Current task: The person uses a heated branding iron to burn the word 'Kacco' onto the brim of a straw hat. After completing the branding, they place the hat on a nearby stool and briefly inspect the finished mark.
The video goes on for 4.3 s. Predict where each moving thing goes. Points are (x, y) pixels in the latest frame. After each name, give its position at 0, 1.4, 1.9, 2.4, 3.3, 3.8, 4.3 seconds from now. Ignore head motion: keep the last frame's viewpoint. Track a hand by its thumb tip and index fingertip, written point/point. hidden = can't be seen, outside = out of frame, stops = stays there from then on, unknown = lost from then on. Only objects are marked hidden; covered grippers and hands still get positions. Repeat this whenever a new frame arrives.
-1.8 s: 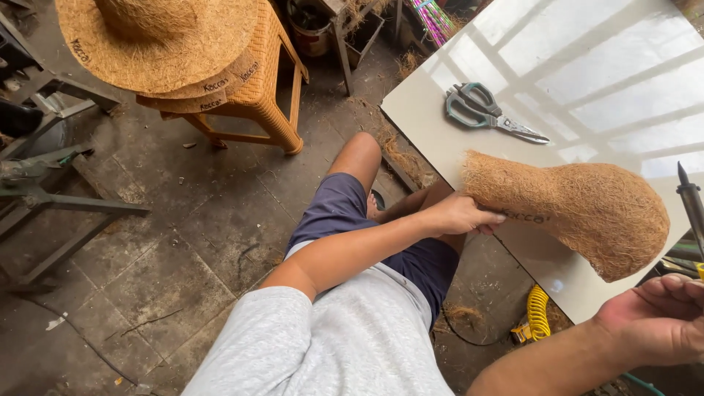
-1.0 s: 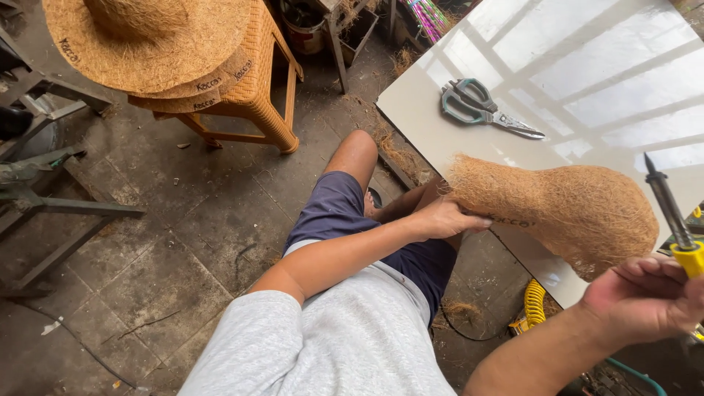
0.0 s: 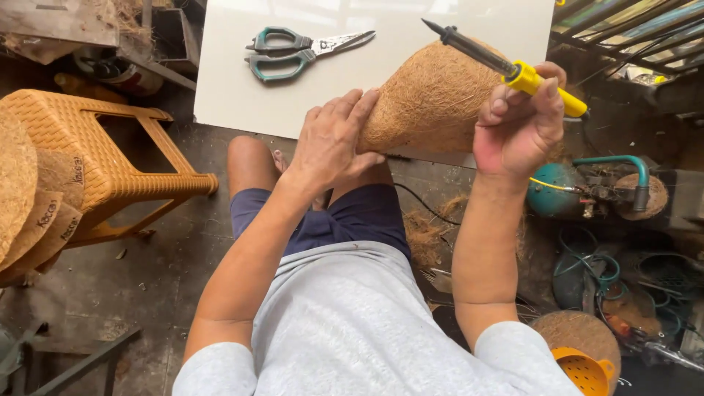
brown coconut-fiber cap with long flap: (431, 101) outside outside outside outside (124, 60) outside
yellow-handled soldering iron: (512, 73) (527, 34) (528, 37) (525, 36) outside outside outside
left hand: (383, 159)/(373, 91) (298, 11)/outside (255, 43)/(211, 5) outside outside (135, 99)/(127, 56) (117, 35)/outside
right hand: (551, 85)/(542, 75) (561, 37)/(556, 45) (563, 41)/(544, 38) (576, 55)/(582, 34) outside (545, 19)/(544, 14) outside

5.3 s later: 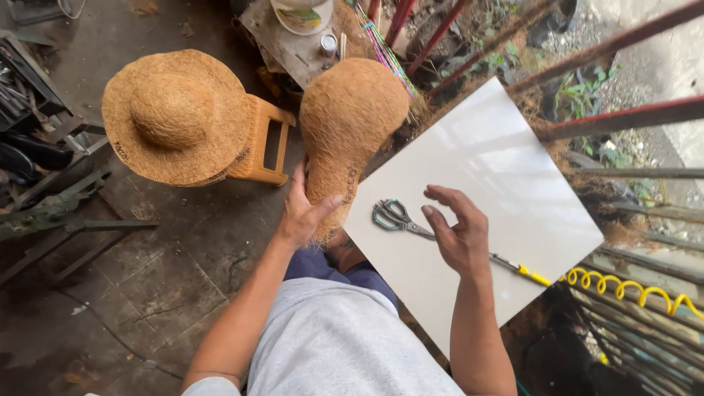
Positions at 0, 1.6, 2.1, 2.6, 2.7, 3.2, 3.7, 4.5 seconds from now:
brown coconut-fiber cap with long flap: (343, 132) (250, 112) (270, 138) (294, 149) (290, 149) (280, 167) (311, 179) (385, 237)
left hand: (350, 197)/(309, 155) (208, 162)/(219, 125) (204, 174)/(241, 137) (227, 174)/(268, 151) (228, 174)/(269, 153) (203, 189)/(256, 159) (249, 217)/(277, 170) (341, 284)/(346, 214)
right hand: (423, 208)/(427, 188) (206, 207)/(235, 185) (324, 276)/(355, 265) unknown

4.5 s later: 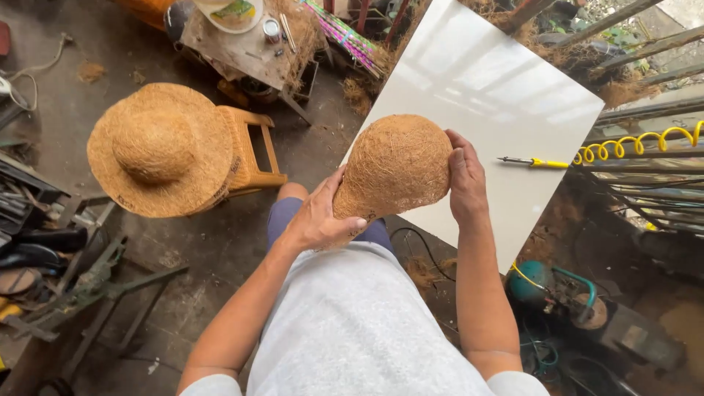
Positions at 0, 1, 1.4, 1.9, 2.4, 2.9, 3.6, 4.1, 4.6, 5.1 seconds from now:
brown coconut-fiber cap with long flap: (391, 171) (364, 163) (338, 145) (222, 137) (163, 199) (167, 231) (158, 336) (201, 357) outside outside
left hand: (367, 224)/(347, 165) (361, 177)/(323, 130) (319, 152)/(294, 118) (168, 171)/(179, 122) (85, 222)/(123, 178) (104, 235)/(154, 184) (136, 351)/(182, 302) (28, 334)/(34, 326) (131, 364)/(139, 359) (110, 359)/(142, 346)
right hand: (459, 151)/(449, 133) (422, 138)/(413, 119) (446, 148)/(433, 136) (324, 368)/(327, 368) outside (180, 293)/(193, 276) (193, 352)/(183, 331) outside/(211, 375) outside outside

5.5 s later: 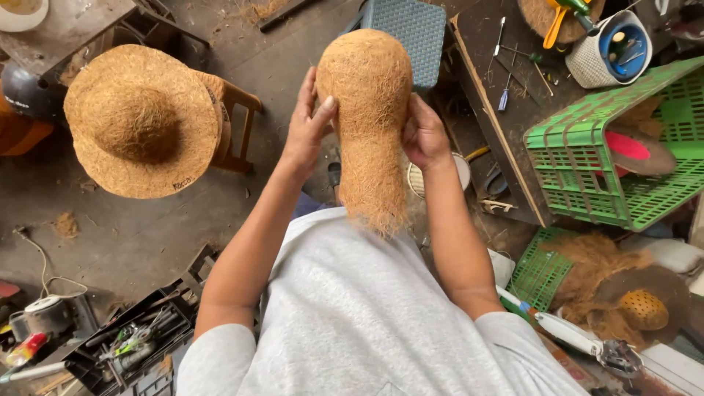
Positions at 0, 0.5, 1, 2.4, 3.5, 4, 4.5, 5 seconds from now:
brown coconut-fiber cap with long flap: (366, 116) (336, 117) (345, 131) (323, 140) (319, 117) (297, 99) (317, 123) (302, 137)
left hand: (333, 97)/(315, 66) (294, 114)/(270, 77) (281, 139)/(269, 116) (265, 164)/(295, 144) (323, 187)/(267, 136) (317, 174)/(299, 156) (289, 162)/(262, 120) (291, 171)/(274, 149)
right hand: (415, 94)/(401, 85) (377, 89)/(362, 87) (381, 106)/(355, 110) (365, 122)/(351, 111) (354, 106)/(367, 85) (352, 108)/(327, 95) (342, 120)/(322, 85) (312, 121)/(308, 97)

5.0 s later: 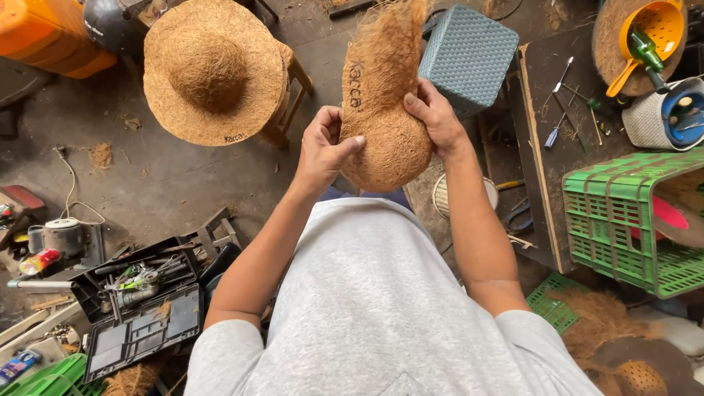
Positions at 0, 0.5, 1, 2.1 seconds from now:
brown coconut-fiber cap with long flap: (384, 110) (336, 112) (319, 111) (344, 103)
left hand: (365, 140)/(353, 116) (346, 133)/(330, 119) (345, 121)/(334, 115) (359, 141)/(363, 131)
right hand: (400, 96)/(398, 75) (395, 92)/(397, 76) (383, 127)/(377, 91) (400, 92)/(379, 72)

